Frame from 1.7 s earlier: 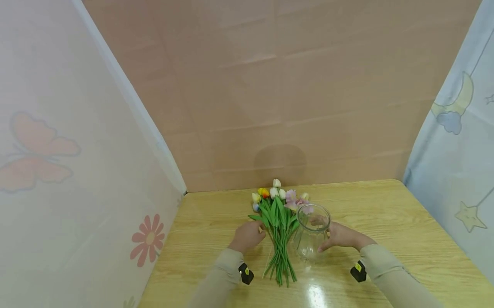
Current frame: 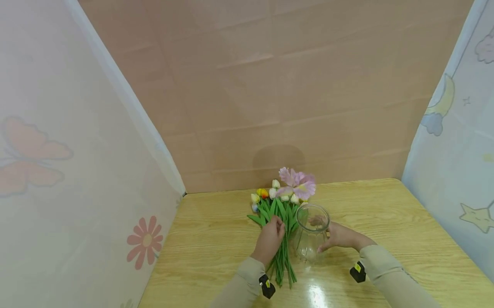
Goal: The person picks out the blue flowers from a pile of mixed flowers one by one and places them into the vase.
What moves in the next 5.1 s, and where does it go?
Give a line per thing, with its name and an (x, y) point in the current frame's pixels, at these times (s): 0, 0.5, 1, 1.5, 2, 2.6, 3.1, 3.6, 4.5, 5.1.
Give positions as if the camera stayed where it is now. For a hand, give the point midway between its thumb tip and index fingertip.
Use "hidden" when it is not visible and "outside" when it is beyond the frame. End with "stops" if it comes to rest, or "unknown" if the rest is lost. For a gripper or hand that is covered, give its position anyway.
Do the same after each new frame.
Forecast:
pink-purple iris flower: (292, 193) (227, 179) (235, 209) (234, 212) stops
pale blue tulip: (262, 221) (262, 221) (262, 221) (262, 221) (262, 221) (262, 221) (263, 223) (253, 216) (225, 215) (225, 222)
left hand: (287, 228) (233, 211) (231, 235) (230, 236) (251, 222) (275, 248) (273, 242) (261, 231) (225, 233) (224, 241)

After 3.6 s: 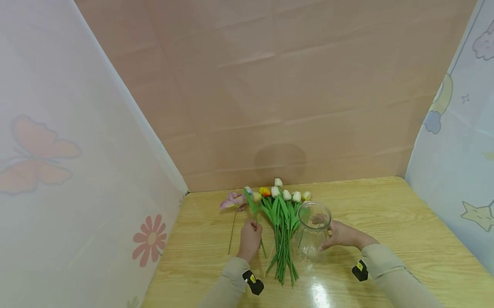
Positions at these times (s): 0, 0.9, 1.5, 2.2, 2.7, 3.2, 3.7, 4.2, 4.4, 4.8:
pale blue tulip: (255, 214) (227, 213) (227, 220) stops
white tulip: (280, 208) (280, 208) (280, 208) (280, 208) (280, 208) (278, 209) (259, 189) (215, 201) (215, 212) (216, 219)
left hand: (262, 229) (227, 231) (226, 239) (280, 231) (288, 237) (284, 231) (262, 218) (218, 221) (215, 232) (213, 239)

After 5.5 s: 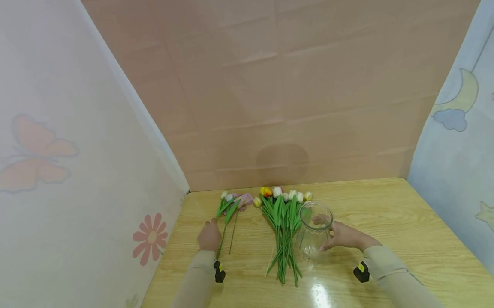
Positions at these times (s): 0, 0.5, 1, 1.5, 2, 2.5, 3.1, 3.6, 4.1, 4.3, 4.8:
pink tulip: hidden (282, 213) (281, 213) (282, 212) (283, 200) (239, 181) (220, 212) (224, 216) (225, 212) stops
left hand: (220, 229) (271, 229) (288, 243) (288, 238) (284, 228) (239, 212) (220, 233) (221, 238) (225, 231) (239, 226) (288, 233)

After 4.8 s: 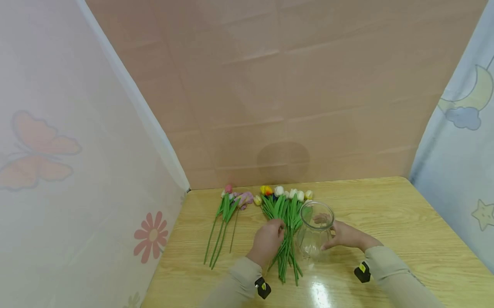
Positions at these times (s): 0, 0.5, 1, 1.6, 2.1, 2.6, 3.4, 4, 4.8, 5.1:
blush white tulip: (291, 216) (291, 216) (290, 216) (277, 200) (231, 182) (226, 206) (229, 213) stops
left hand: (288, 232) (296, 254) (296, 251) (276, 226) (231, 209) (225, 223) (229, 229) (274, 226) (291, 245) (292, 251)

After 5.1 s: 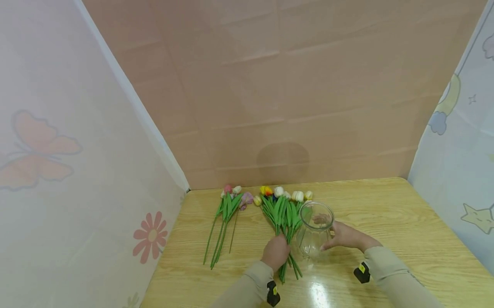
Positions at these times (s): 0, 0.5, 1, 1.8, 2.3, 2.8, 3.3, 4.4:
white tulip: (288, 217) (285, 218) (282, 197) (220, 192) (216, 213) (218, 215) stops
left hand: (292, 252) (289, 239) (279, 221) (218, 212) (215, 231) (218, 234) (220, 231) (293, 248)

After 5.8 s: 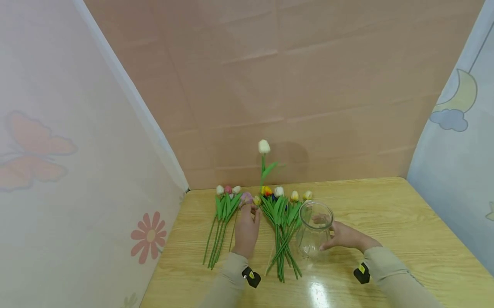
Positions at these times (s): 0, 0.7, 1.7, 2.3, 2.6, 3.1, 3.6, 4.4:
white tulip: (262, 184) (220, 206) (221, 212) stops
left hand: (261, 211) (219, 225) (219, 234) (260, 223) (285, 241) (288, 248) (287, 245) (288, 232)

